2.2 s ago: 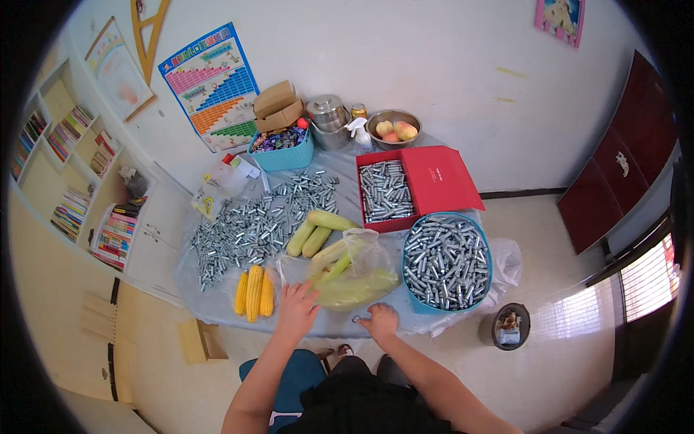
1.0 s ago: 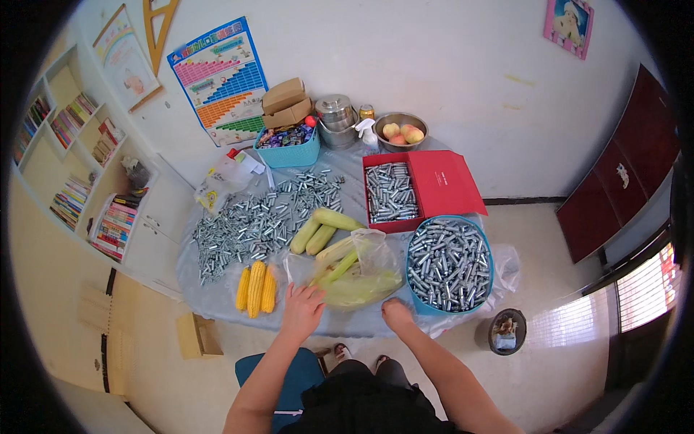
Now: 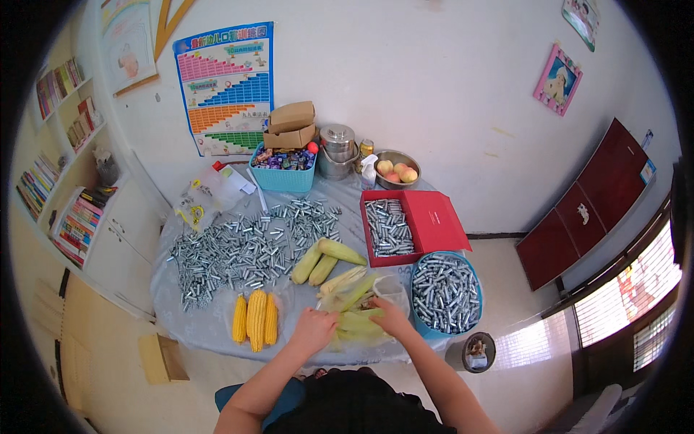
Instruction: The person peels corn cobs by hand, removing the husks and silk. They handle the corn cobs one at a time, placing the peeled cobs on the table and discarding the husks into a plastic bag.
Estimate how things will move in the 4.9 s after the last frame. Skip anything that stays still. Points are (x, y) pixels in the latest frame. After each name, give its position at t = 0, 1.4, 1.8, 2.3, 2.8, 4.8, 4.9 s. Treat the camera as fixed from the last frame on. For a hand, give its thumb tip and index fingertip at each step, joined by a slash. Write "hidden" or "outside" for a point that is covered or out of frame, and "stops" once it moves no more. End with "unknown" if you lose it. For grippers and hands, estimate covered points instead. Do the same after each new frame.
left hand: (334, 327)/(334, 321) (360, 308)/(355, 305) (378, 323)/(376, 318) (372, 305)/(374, 297) (349, 314)/(353, 308) (336, 275)/(332, 265) (338, 277)/(335, 268)
right hand: (370, 313)/(375, 302) (381, 293)/(372, 301) (395, 288)/(372, 294) (396, 288)/(373, 295) (396, 295)/(389, 285) (376, 299)/(378, 287) (377, 293)/(379, 282)

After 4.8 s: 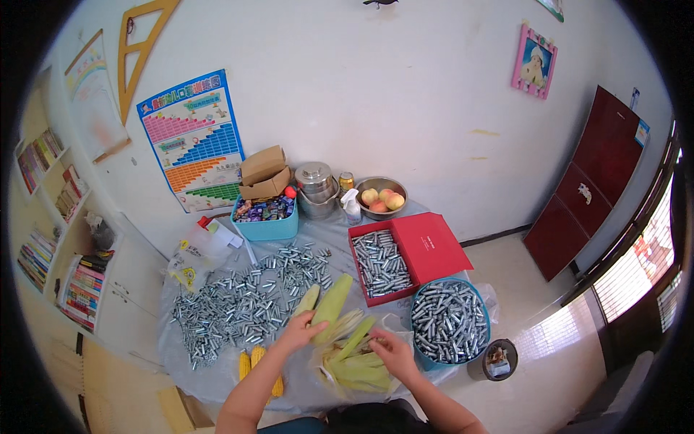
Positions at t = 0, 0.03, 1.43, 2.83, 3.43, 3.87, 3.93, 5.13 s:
corn cob: (331, 305) (333, 307) (358, 348) (354, 353) (359, 357) (363, 357) (362, 357) (322, 321)
left hand: (328, 326)/(324, 315) (330, 330)/(326, 319) (360, 368)/(353, 344) (348, 346)/(344, 329) (344, 334)/(351, 325) (349, 329)/(354, 322) (355, 331)/(359, 324) (284, 287)/(305, 290)
right hand: (372, 345)/(373, 333) (372, 341)/(373, 328) (372, 332)/(369, 330) (356, 337)/(358, 338) (360, 333)/(365, 340) (369, 337)/(376, 345) (367, 338)/(374, 346) (402, 345)/(409, 332)

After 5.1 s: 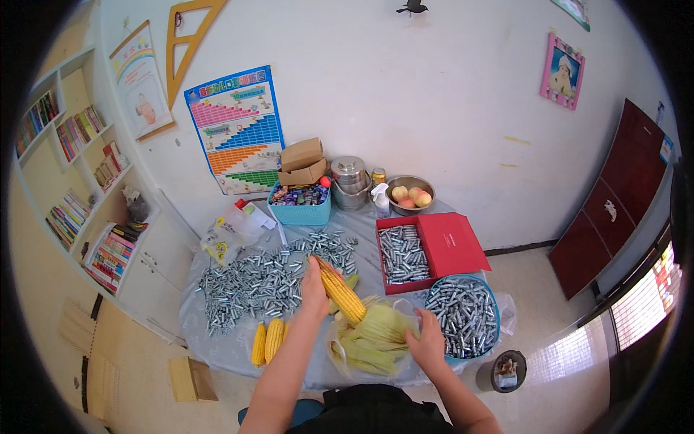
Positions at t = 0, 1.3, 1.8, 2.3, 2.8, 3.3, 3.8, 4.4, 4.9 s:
corn cob: (339, 293) (382, 299) (378, 306) (361, 309) (365, 316) (367, 317) (370, 320) (365, 320) (325, 304)
bunch of green corn husks: (377, 325) (358, 309) (356, 309) (368, 289) (351, 284) (357, 282) (377, 286) (384, 289) (358, 329)
left hand: (309, 258)/(328, 264) (337, 289)/(342, 287) (342, 297)/(330, 287) (359, 311)/(358, 300) (368, 320)/(359, 306) (367, 320)/(360, 304) (364, 322)/(362, 305) (356, 314)/(360, 304) (296, 295)/(314, 288)
right hand: (410, 328)/(418, 316) (382, 325)/(374, 316) (373, 330)/(385, 313) (376, 318)/(384, 305) (373, 306)/(375, 297) (380, 302)/(378, 299) (370, 305)/(373, 294) (370, 305)/(369, 302) (410, 323)/(407, 320)

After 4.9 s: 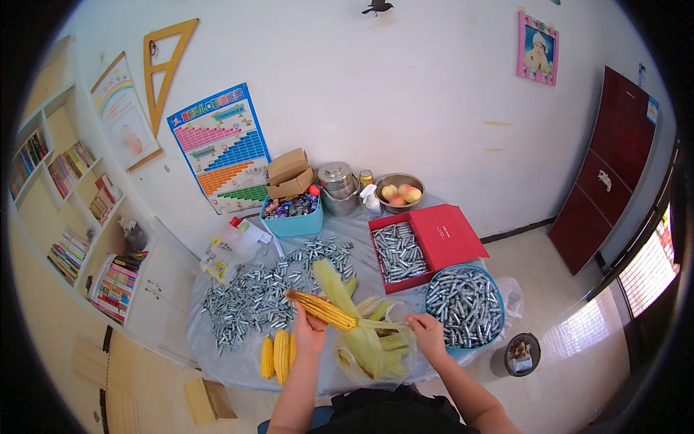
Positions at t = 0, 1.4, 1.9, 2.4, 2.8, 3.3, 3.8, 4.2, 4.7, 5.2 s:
corn cob: (324, 310) (335, 304) (343, 304) (351, 312) (339, 319) (335, 317) (330, 323) (327, 320) (328, 312) (329, 303)
bunch of green corn husks: (360, 331) (370, 315) (378, 331) (395, 337) (409, 335) (400, 333) (403, 331) (409, 320) (408, 309) (408, 302)
left hand: (295, 304)/(311, 296) (310, 297)/(326, 289) (314, 297)/(331, 289) (345, 314)/(333, 284) (353, 332)/(359, 316) (351, 328)/(353, 315) (355, 330)/(358, 322) (352, 332)/(354, 325) (345, 329)/(350, 324) (345, 323)/(349, 320)
right hand: (411, 320)/(408, 316) (391, 307)/(399, 298) (360, 330)/(369, 310) (375, 330)/(382, 317) (376, 335)/(374, 321) (368, 327)/(372, 318) (368, 329)/(373, 327) (371, 335)/(380, 332) (375, 334)/(383, 330) (379, 330)/(384, 327)

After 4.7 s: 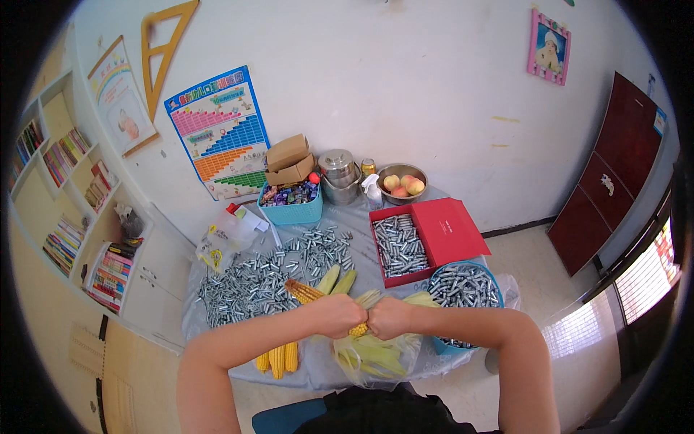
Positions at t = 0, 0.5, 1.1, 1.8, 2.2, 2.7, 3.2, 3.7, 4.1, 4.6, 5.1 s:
corn cob: (326, 308) (328, 299) (331, 298) (311, 283) (324, 300) (344, 320) (331, 320) (337, 317) (342, 320) stops
bunch of green corn husks: (410, 308) (404, 302) (396, 306) (368, 345) (382, 344) (367, 372) stops
left hand: (344, 327)/(349, 321) (344, 321)/(348, 317) (344, 323)/(352, 320) (315, 262)/(308, 259) (316, 274)/(312, 274) (335, 294)/(341, 294) (322, 292)/(322, 293) (312, 299)/(318, 293) (324, 299)/(327, 296) (325, 301)/(331, 299) (330, 302)/(338, 301)
right hand: (374, 331)/(382, 327) (378, 328)/(384, 325) (378, 335)/(380, 329) (374, 336)/(373, 328) (370, 347)/(362, 328) (368, 311)/(369, 297) (401, 301)/(400, 302) (374, 337)/(381, 322) (363, 348)/(370, 335) (361, 349)/(373, 347) (360, 349)/(371, 349)

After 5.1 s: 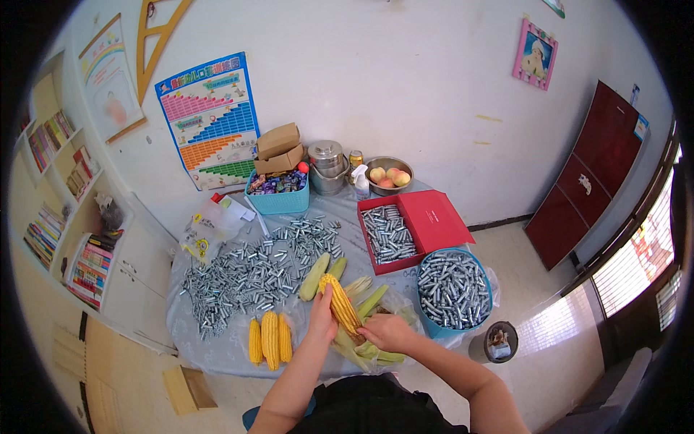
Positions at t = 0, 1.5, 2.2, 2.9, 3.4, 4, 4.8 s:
tuft of brown corn silk: hidden (387, 302) (360, 341) (394, 306) (354, 334) (389, 307) (416, 286)
left hand: (328, 286)/(335, 286) (341, 296)/(348, 292) (323, 285)/(344, 282) (325, 289)/(345, 289) (321, 289)/(339, 289) (324, 289)/(342, 294) (327, 294)/(345, 298)
right hand: (361, 332)/(372, 332) (401, 286)/(397, 299) (360, 329)/(352, 332) (397, 297)/(389, 304) (351, 338)/(355, 340) (397, 297)/(390, 302) (416, 282)/(409, 282)

